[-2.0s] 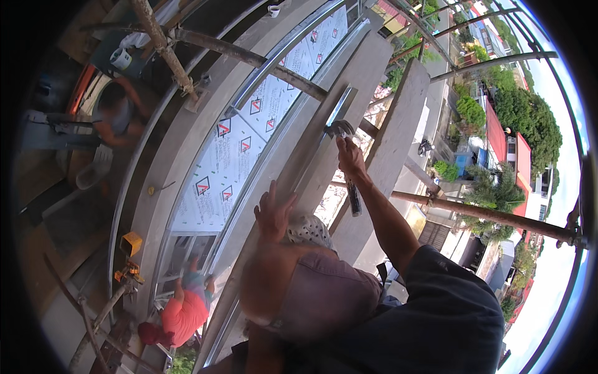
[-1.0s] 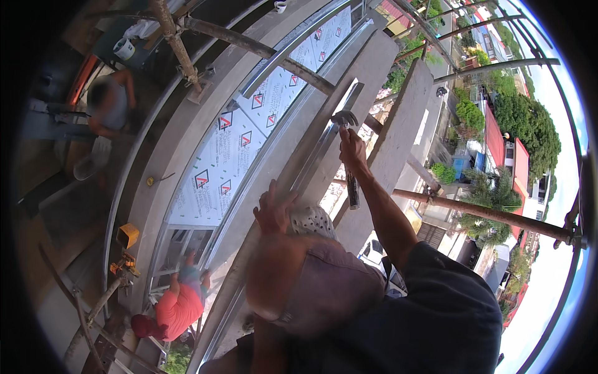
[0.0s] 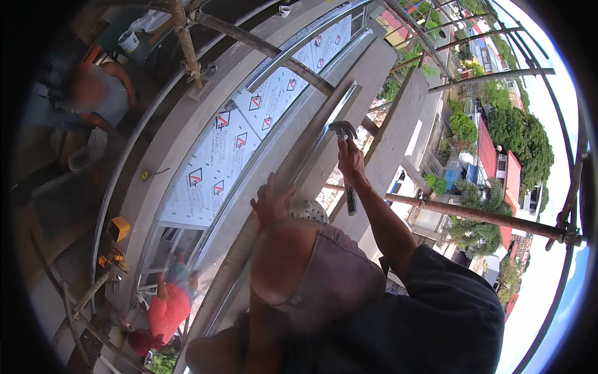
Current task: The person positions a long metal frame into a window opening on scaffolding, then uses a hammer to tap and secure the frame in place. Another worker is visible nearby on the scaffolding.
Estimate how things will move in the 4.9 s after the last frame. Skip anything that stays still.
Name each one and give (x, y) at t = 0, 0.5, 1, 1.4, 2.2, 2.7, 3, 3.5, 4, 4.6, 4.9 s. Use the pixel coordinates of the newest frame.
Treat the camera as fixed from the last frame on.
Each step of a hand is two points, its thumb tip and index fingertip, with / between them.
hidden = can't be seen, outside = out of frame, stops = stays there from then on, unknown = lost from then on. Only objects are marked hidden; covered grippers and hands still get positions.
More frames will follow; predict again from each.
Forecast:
claw hammer: (349, 161) (345, 164) (334, 170) (334, 161) (339, 177) (339, 174) (334, 174) (328, 177) (327, 180) (327, 185) (324, 190)
left hand: (287, 200)/(290, 187) (277, 217)/(273, 204) (280, 213)/(271, 205) (269, 209)/(264, 202) (278, 208)/(271, 205) stops
right hand: (337, 139)/(337, 151) (333, 139)/(333, 149) (340, 146)/(338, 156) (329, 138)/(326, 151) (332, 152)/(331, 164) (331, 150)/(333, 159) (325, 150)/(326, 162) (321, 159)/(323, 169) (318, 165)/(323, 177) (314, 175)/(317, 180) (311, 181)/(312, 180)

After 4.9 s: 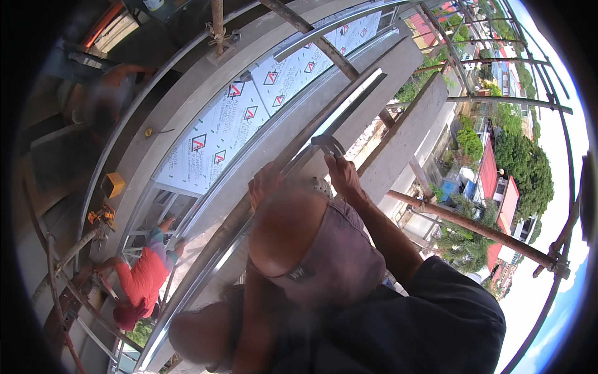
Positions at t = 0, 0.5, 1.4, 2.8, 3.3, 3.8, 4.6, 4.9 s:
long shiny metal frame channel: (282, 177) (283, 177) (283, 180) (280, 181) (277, 189) (276, 183) stops
left hand: (284, 181)/(280, 176) (286, 180)/(281, 177) (283, 181)/(275, 179) (283, 180)/(274, 177) (274, 197)/(266, 192) (278, 185)/(267, 184) (281, 185)/(271, 187) (276, 186)/(268, 184)
right hand: (326, 158)/(327, 158) (327, 163)/(329, 164) (336, 155)/(336, 167) (322, 171)/(322, 169) (329, 160)/(332, 168) (330, 151)/(330, 156) (328, 160)/(330, 167) (324, 162)/(326, 163)

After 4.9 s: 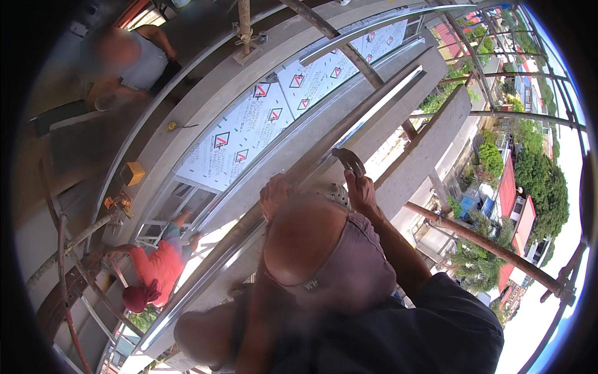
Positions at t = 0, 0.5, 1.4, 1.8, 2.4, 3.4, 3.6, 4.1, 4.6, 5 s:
claw hammer: (355, 183) (351, 171) (370, 162) (370, 163) (369, 181) (355, 183) (356, 185) (355, 188) (337, 172) (336, 174)
long shiny metal frame channel: (296, 186) (254, 234) (269, 219) (269, 220) (302, 190) (294, 191) (297, 192) (297, 192) (272, 220) (254, 240)
left hand: (297, 189)/(290, 187) (274, 213)/(266, 211) (291, 199)/(285, 197) (292, 198)/(286, 195) (293, 196)/(288, 193) (293, 197)/(288, 193) (294, 196)/(289, 192) (294, 198)/(290, 194) (293, 200)/(287, 193) (232, 265)/(226, 253)
right hand: (347, 170)/(349, 171) (346, 171)/(347, 175) (365, 165)/(363, 159) (365, 163)/(364, 159) (363, 160)/(362, 168) (350, 171)/(351, 175) (348, 171)/(350, 176) (346, 175)/(347, 171) (345, 190)/(343, 184) (353, 193)/(353, 184)

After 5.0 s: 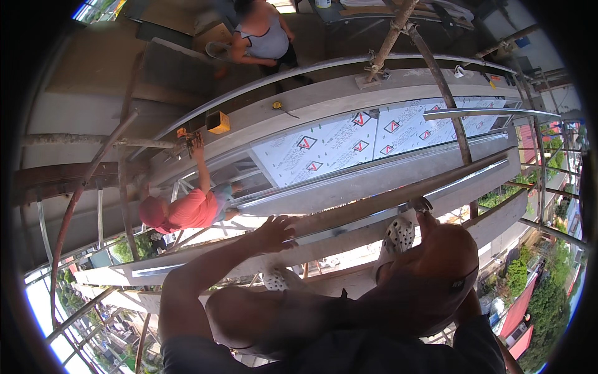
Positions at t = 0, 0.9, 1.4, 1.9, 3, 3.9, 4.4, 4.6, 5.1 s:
claw hammer: (422, 211) (419, 207) (399, 233) (392, 236) (383, 240) (378, 245) (371, 242) (371, 245) (363, 249)
long shiny metal frame channel: (327, 234) (344, 225) (337, 228) (337, 228) (328, 228) (327, 228) (323, 229) stops
left hand: (295, 245)/(295, 233) (289, 242)/(279, 235) (291, 241)/(282, 236) (292, 241)/(281, 235) (291, 242)/(284, 232) (291, 242)/(286, 229) stops
right hand: (429, 231)/(430, 225) (438, 184)/(427, 187) (412, 217)/(406, 221) (402, 216)/(399, 220) (391, 222)/(391, 226) (386, 225)/(385, 231) (377, 225)/(374, 232) (377, 226)/(374, 236) (367, 232)/(364, 239)

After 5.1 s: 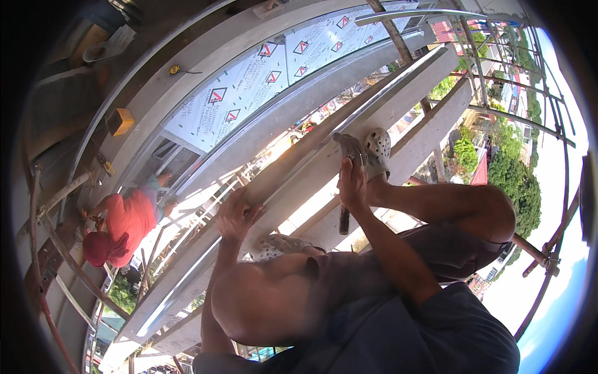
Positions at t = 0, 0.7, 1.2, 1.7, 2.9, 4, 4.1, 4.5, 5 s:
claw hammer: (347, 178) (339, 181) (339, 185) (336, 188) (333, 193) (346, 184) (342, 183) (343, 189) (331, 194)
long shiny metal frame channel: (288, 179) (287, 178) (289, 177) (288, 179) (281, 185) (277, 192) (276, 192) (274, 194) (266, 198)
left hand: (259, 205)/(247, 191) (258, 205)/(246, 192) (261, 206)/(248, 190) (260, 205)/(247, 191) (260, 211)/(247, 198) (247, 220)/(236, 221) (244, 219)/(234, 220) (246, 219)/(235, 221) (242, 220)/(231, 215)
right hand: (345, 157)/(341, 166) (333, 168)/(332, 157) (333, 170)/(332, 155) (328, 173)/(326, 159) (320, 184)/(319, 171) (337, 173)/(337, 167) (334, 173)/(333, 165) (332, 177)/(329, 160) (322, 184)/(313, 166)

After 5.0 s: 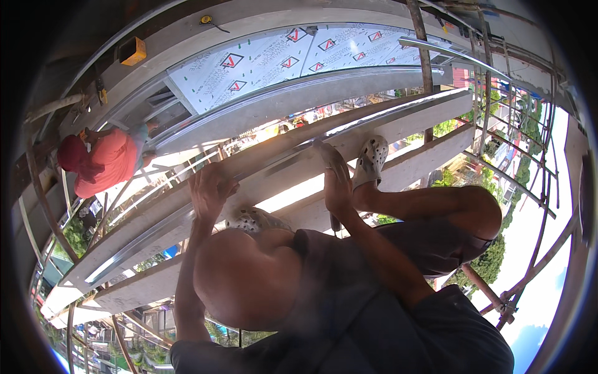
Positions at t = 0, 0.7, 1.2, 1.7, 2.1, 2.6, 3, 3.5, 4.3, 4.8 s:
claw hammer: (334, 182) (330, 182) (329, 182) (328, 185) (334, 184) (332, 187) (329, 186) (301, 122) (330, 135) (334, 139)
long shiny metal frame channel: (266, 167) (274, 170) (274, 170) (274, 169) (273, 167) (269, 170) (268, 166) (269, 165) (248, 175) (247, 174)
right hand: (328, 170)/(325, 150) (320, 175)/(317, 165) (321, 174)/(319, 160) (319, 177)/(319, 159) (322, 170)/(325, 161) (324, 178)/(318, 160) (317, 177)/(319, 154) (274, 126)/(269, 100) (327, 147)/(314, 136) (337, 146)/(320, 141)

